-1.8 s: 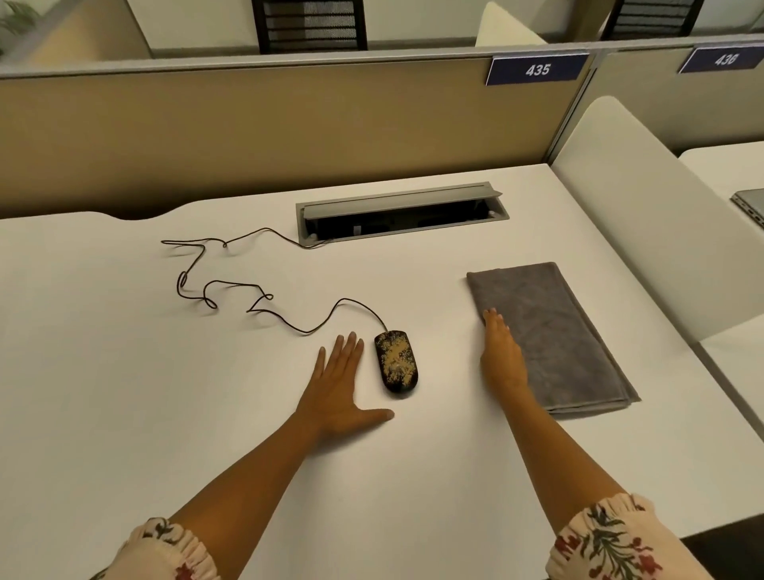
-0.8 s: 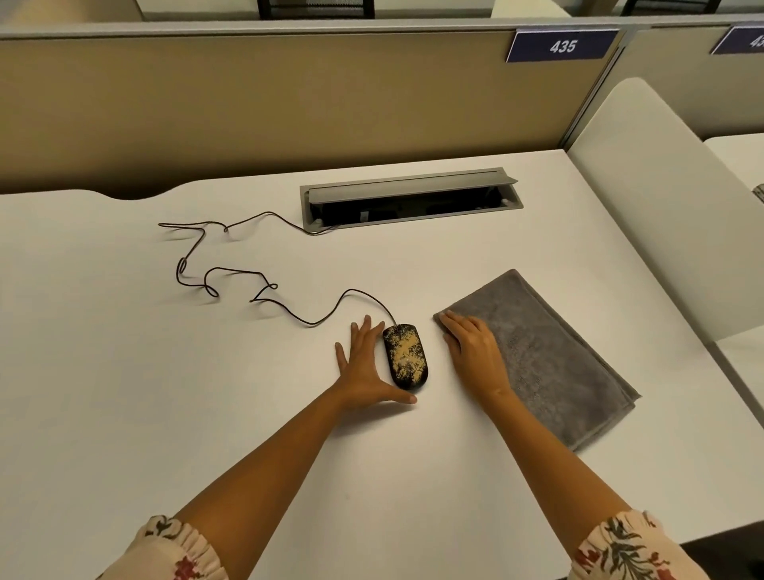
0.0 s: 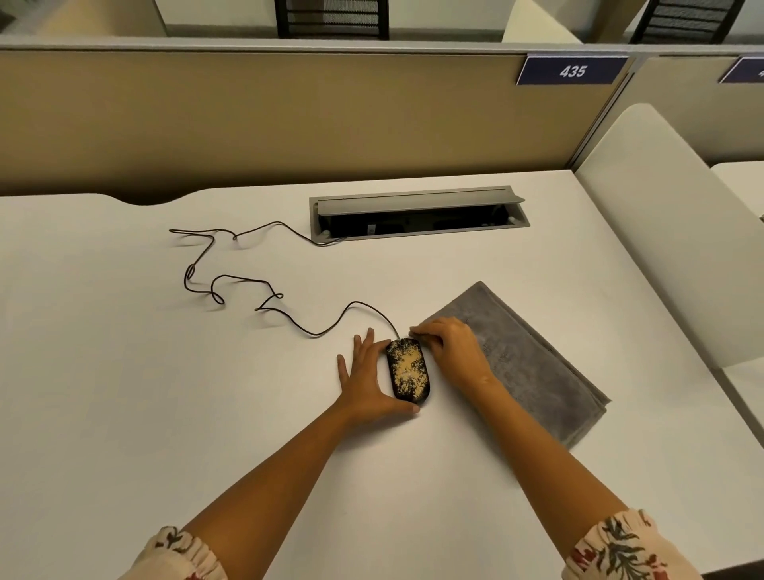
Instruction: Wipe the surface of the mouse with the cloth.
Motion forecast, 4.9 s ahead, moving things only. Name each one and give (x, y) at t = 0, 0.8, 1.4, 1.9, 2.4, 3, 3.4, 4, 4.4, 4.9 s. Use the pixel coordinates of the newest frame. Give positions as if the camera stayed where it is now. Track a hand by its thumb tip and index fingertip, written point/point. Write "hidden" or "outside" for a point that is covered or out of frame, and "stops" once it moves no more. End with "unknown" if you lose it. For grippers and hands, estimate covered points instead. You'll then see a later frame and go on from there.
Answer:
folded gray cloth: (513, 365) (511, 367) (506, 365) (507, 371) (516, 376) (523, 386) (523, 386) (528, 386) (527, 388) (520, 385)
right hand: (425, 333)/(413, 329) (435, 338)/(417, 340) (427, 333)/(411, 335) (428, 338)/(415, 338) (441, 353)/(423, 353) (444, 367)/(426, 364) (441, 363)/(425, 357) (452, 368)/(434, 367) (448, 369)/(432, 366) (443, 367)/(427, 365)

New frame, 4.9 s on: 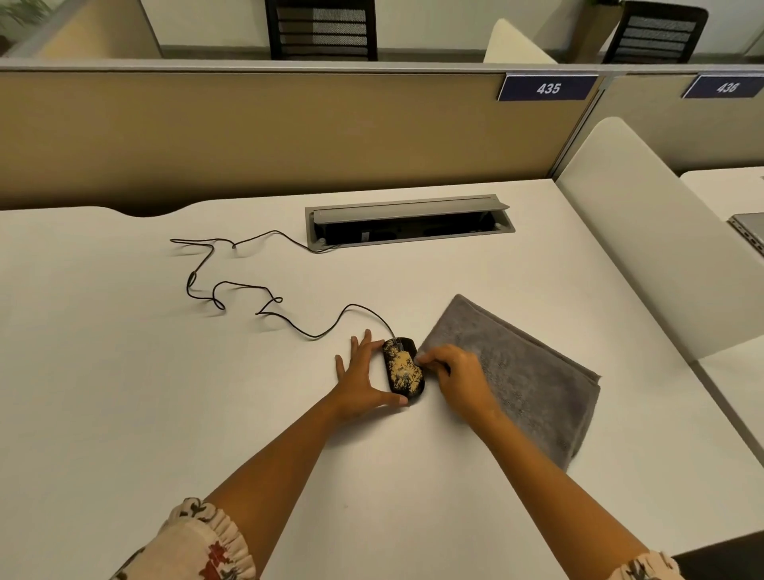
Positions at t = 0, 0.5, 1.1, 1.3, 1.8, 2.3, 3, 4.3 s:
folded gray cloth: (510, 377) (509, 376) (498, 361) stops
right hand: (437, 364)/(422, 362) (434, 360)/(419, 357) (423, 334)/(408, 333) (423, 344)/(407, 345) (423, 341)/(403, 341) (422, 343)/(404, 342) (422, 346)/(406, 345) (432, 348)/(411, 348)

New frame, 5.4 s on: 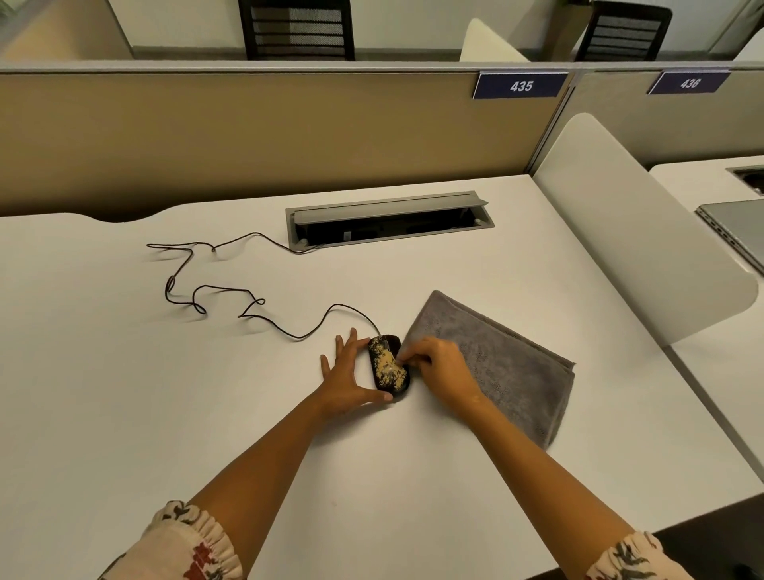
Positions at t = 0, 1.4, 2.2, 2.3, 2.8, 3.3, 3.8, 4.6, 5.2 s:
folded gray cloth: (487, 365) (488, 372) (493, 378) (491, 383) (491, 380) (493, 388) (491, 390) (492, 396) (493, 397)
right hand: (424, 356)/(403, 358) (421, 355)/(403, 353) (419, 366)/(404, 359) (419, 376)/(404, 369) (419, 363)/(404, 355) (423, 381)/(407, 373) (417, 390)/(402, 380) (419, 395)/(406, 384) (419, 395)/(408, 382)

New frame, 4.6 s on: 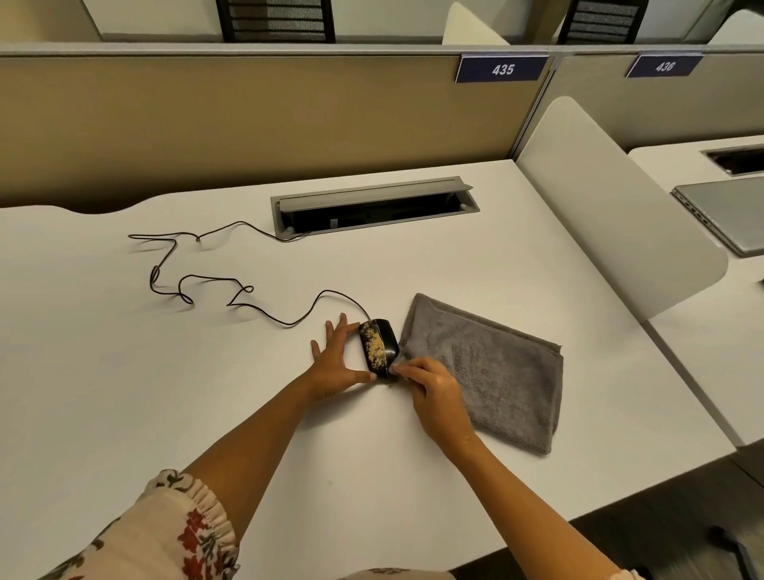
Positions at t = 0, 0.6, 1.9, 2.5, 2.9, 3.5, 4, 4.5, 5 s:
folded gray cloth: (480, 372) (480, 373) (475, 357) (475, 356) (479, 373) (478, 375) (479, 375) (475, 376) (473, 378)
right hand: (410, 375)/(396, 365) (409, 375)/(398, 363) (393, 336)/(386, 328) (399, 335)/(389, 333) (404, 375)/(389, 369) (402, 388)/(389, 377) (399, 381)/(390, 374) (397, 384)/(386, 378) (407, 384)/(392, 381)

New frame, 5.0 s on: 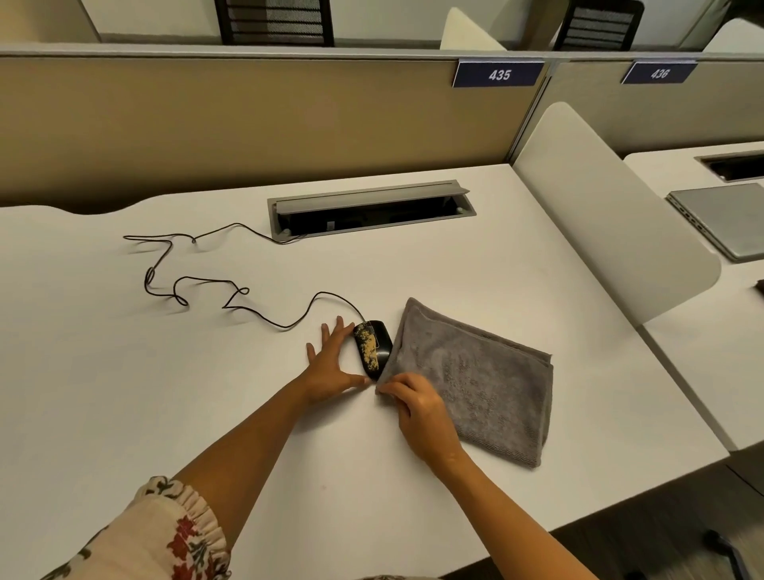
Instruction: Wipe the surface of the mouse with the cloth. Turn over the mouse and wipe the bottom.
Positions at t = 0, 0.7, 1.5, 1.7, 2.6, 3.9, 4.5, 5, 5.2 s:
folded gray cloth: (468, 381) (474, 373) (490, 370) (482, 365) (516, 377) (470, 349) (469, 351) (466, 342) (464, 339)
right hand: (402, 387)/(387, 384) (404, 367)/(392, 364) (433, 363)/(421, 359) (411, 344)/(401, 339) (438, 349)/(441, 337) (405, 346)/(383, 343) (401, 347)/(383, 341) (396, 322)/(376, 318) (394, 323)/(375, 318)

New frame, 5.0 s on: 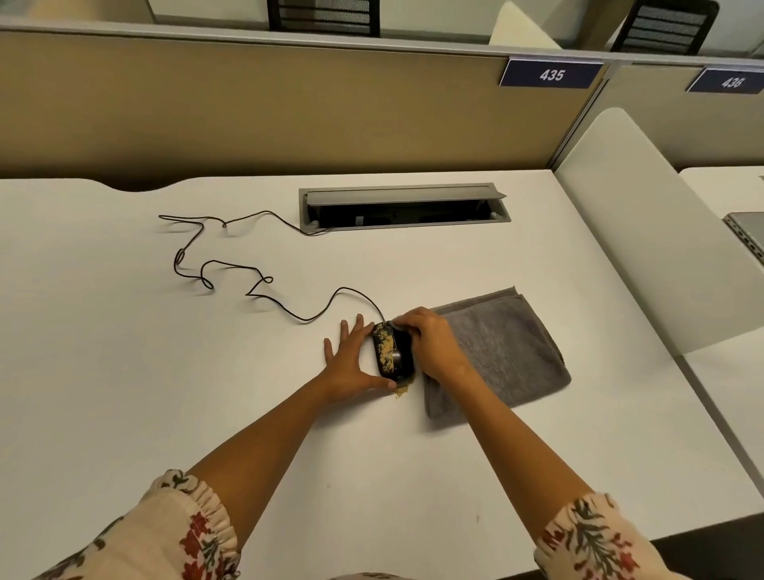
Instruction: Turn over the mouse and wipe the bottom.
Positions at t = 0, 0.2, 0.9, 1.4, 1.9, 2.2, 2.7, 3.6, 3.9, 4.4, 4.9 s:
folded gray cloth: (488, 355) (485, 352) (481, 346) (478, 341) (471, 339) (469, 341) (466, 341) (462, 345) (463, 339) (466, 342) (468, 348)
right hand: (417, 327)/(397, 321) (414, 328)/(395, 321) (412, 321)/(392, 316) (413, 317)/(389, 311) (406, 317)/(386, 317) (402, 321)/(380, 319) (395, 318)/(381, 320) (393, 323)/(372, 326) (405, 313)/(384, 312) (413, 319)/(390, 315) (413, 332)/(387, 327)

